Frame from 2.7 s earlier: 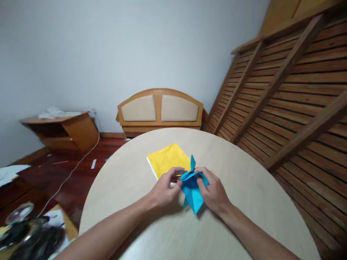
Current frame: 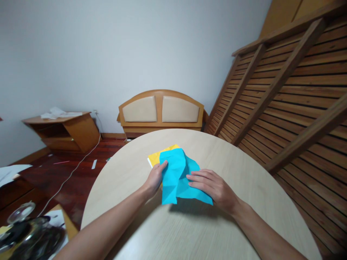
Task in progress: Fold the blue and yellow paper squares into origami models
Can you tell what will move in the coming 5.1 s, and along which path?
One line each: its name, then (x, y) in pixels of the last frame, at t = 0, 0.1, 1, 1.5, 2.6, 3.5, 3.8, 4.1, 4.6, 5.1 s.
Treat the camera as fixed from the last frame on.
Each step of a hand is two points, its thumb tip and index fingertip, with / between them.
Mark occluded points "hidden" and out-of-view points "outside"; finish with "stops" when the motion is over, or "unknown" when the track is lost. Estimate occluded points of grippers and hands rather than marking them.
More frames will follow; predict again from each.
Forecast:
blue paper square: (181, 178) (182, 174) (172, 164) (172, 167) (152, 157) (134, 155) stops
stack of yellow and white paper: (156, 158) (156, 158) (156, 158) (148, 156) (134, 171) (133, 166) stops
right hand: (198, 189)/(187, 185) (203, 188)/(189, 183) (194, 165)/(184, 162) (165, 156)/(162, 153) (199, 175)/(197, 168) (200, 172)/(198, 169) (191, 164)/(190, 157) (190, 167)/(188, 159) stops

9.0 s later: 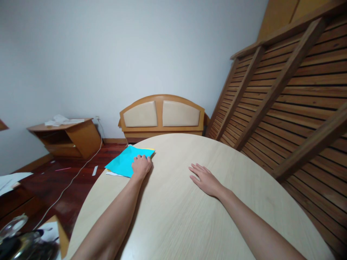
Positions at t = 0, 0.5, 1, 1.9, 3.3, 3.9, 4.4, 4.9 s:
blue paper square: (130, 160) (129, 160) (173, 164) (194, 183) (190, 181) stops
left hand: (149, 157)/(145, 159) (146, 157)/(145, 159) (185, 175)/(185, 169) (186, 177)/(186, 172) (185, 170)/(184, 160) (188, 172)/(185, 163) (179, 166)/(175, 157) (185, 181)/(182, 168)

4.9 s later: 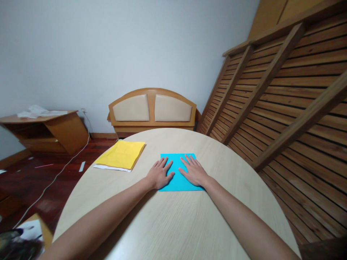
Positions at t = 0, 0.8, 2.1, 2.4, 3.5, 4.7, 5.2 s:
left hand: (175, 173)/(172, 161) (170, 187)/(175, 172) unknown
right hand: (179, 169)/(182, 158) (185, 188)/(181, 170) (196, 192)/(190, 174) (195, 185)/(190, 173) (193, 168)/(193, 167) (178, 180)/(177, 169) (175, 182)/(175, 169)

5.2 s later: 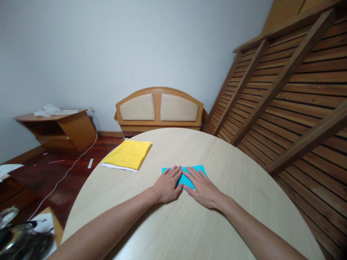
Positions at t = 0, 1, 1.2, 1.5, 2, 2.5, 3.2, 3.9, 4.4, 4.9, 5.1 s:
left hand: (185, 186)/(185, 170) (171, 173)/(169, 162) (174, 174)/(176, 162) (183, 186)/(185, 176) (184, 190)/(187, 187) (181, 185)/(184, 185) (184, 189)/(184, 185) (184, 188)/(185, 186) (180, 185)/(181, 186) stops
right hand: (184, 186)/(182, 172) (190, 188)/(187, 171) (189, 188)/(187, 171) (193, 195)/(189, 174) (199, 202)/(191, 177) (201, 205)/(191, 178) (199, 203)/(192, 176) (199, 207)/(190, 178) (200, 194)/(192, 186) (197, 205)/(190, 191) (199, 209)/(190, 184)

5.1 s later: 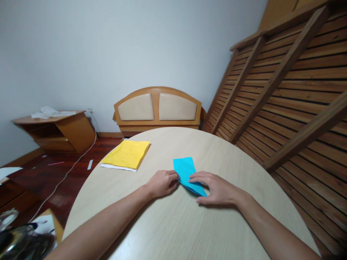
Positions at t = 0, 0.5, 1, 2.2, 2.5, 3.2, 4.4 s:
left hand: (177, 183)/(180, 183) (177, 180)/(178, 181) (177, 178)/(176, 179) (180, 183)/(183, 172) (183, 184)/(186, 178) (182, 185)/(189, 181) (183, 196)/(188, 175)
right hand: (197, 206)/(188, 182) (198, 202)/(189, 177) (195, 181)/(190, 172) (183, 182)/(180, 170) (188, 179)/(187, 166) (187, 185)/(184, 171) (198, 190)/(192, 173)

